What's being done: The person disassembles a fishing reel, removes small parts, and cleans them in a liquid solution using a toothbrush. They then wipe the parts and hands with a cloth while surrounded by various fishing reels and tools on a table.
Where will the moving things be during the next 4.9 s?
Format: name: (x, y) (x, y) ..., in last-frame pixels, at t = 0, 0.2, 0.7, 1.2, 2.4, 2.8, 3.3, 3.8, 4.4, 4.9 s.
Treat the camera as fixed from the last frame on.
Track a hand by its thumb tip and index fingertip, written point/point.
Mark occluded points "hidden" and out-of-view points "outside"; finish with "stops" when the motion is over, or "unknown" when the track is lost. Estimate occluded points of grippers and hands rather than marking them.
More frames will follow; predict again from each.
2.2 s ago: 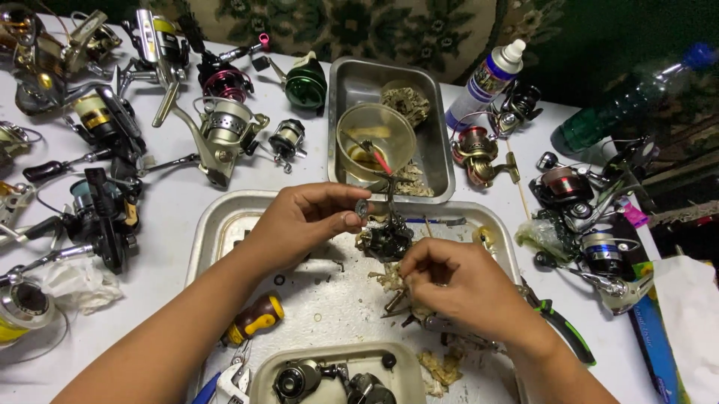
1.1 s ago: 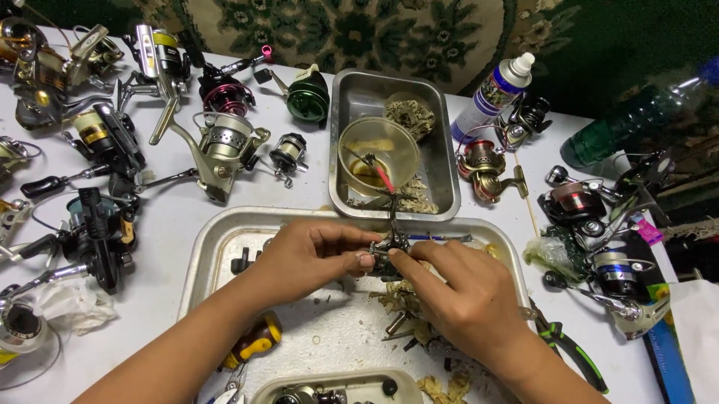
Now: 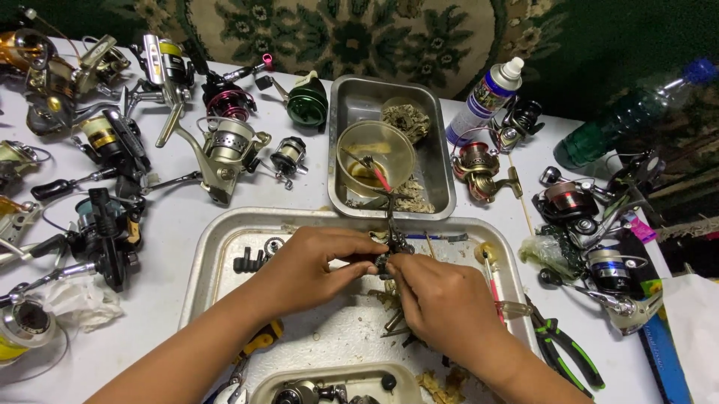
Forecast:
right hand: (398, 272)/(393, 269) (396, 270)/(392, 257) (393, 262)/(392, 253) (387, 273)/(386, 262) (397, 270)/(395, 263) (394, 275)/(389, 271) (394, 273)/(391, 263) stops

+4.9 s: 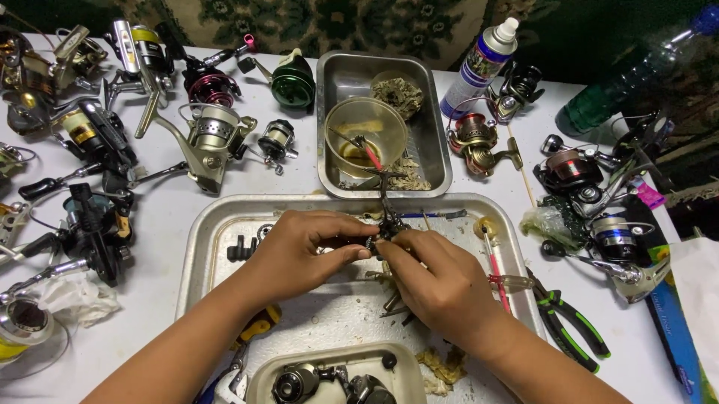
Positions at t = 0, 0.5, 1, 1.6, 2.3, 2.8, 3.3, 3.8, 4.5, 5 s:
small round grey metal gear: (373, 242) (373, 245) (375, 244) (375, 244) (377, 242) (377, 250) (384, 211) (387, 192) (375, 209) (375, 218)
left hand: (369, 255)/(380, 230) (369, 257)/(380, 232) (369, 255)/(383, 230) (373, 256)/(382, 231) (376, 253)/(379, 238) (369, 257)/(386, 237) (379, 237)/(375, 160) (398, 208)/(397, 178) (383, 226)/(386, 195) (380, 235)/(385, 204)
right hand: (393, 252)/(382, 242) (380, 258)/(380, 237) (388, 250)/(385, 247) (390, 248)/(387, 241) (394, 250)/(391, 244) (386, 254)/(378, 250) (396, 225)/(388, 214) (400, 208)/(394, 192) (387, 221)/(385, 208) (385, 228)/(382, 233)

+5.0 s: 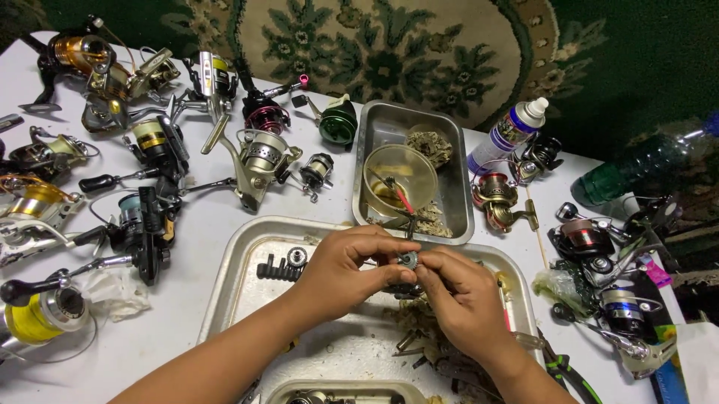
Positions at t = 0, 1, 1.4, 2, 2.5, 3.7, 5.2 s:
small round grey metal gear: (409, 259) (414, 261) (420, 270) (413, 268) (415, 269) stops
left hand: (413, 276)/(420, 248) (421, 280)/(419, 252) (428, 292)/(426, 259) (418, 288)/(422, 256) (424, 291)/(423, 260) stops
right hand: (418, 269)/(412, 274) (423, 270)/(426, 262) (428, 275)/(434, 273) (416, 281)/(413, 278) (425, 282)/(429, 277) (430, 285)/(422, 285) (426, 280)/(418, 285)

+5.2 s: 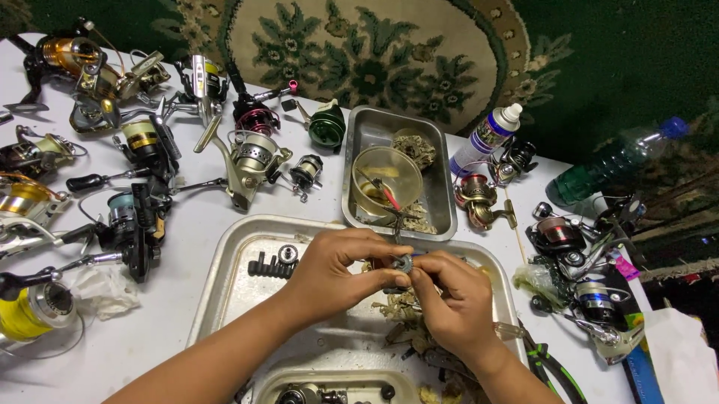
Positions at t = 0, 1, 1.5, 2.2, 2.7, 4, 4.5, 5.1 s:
left hand: (408, 281)/(413, 252) (410, 281)/(406, 255) (409, 275)/(400, 268) (407, 285)/(409, 257) (405, 279)/(406, 253) (406, 273)/(404, 246) (405, 276)/(404, 250) (408, 284)/(411, 258)
right hand: (413, 269)/(406, 275) (407, 277)/(408, 268) (412, 270)/(412, 267) (414, 269)/(403, 278) (409, 269)/(407, 264) (412, 268)/(412, 261) (408, 273)/(403, 265) (412, 273)/(404, 273)

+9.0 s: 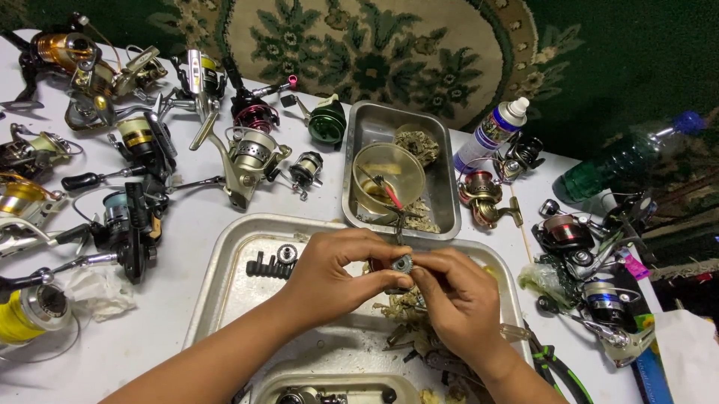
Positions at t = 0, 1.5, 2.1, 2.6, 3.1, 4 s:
right hand: (413, 271)/(407, 262) (411, 280)/(413, 272) (403, 276)/(405, 270) (414, 272)/(403, 278) (416, 274)/(417, 268) (411, 278)/(408, 273)

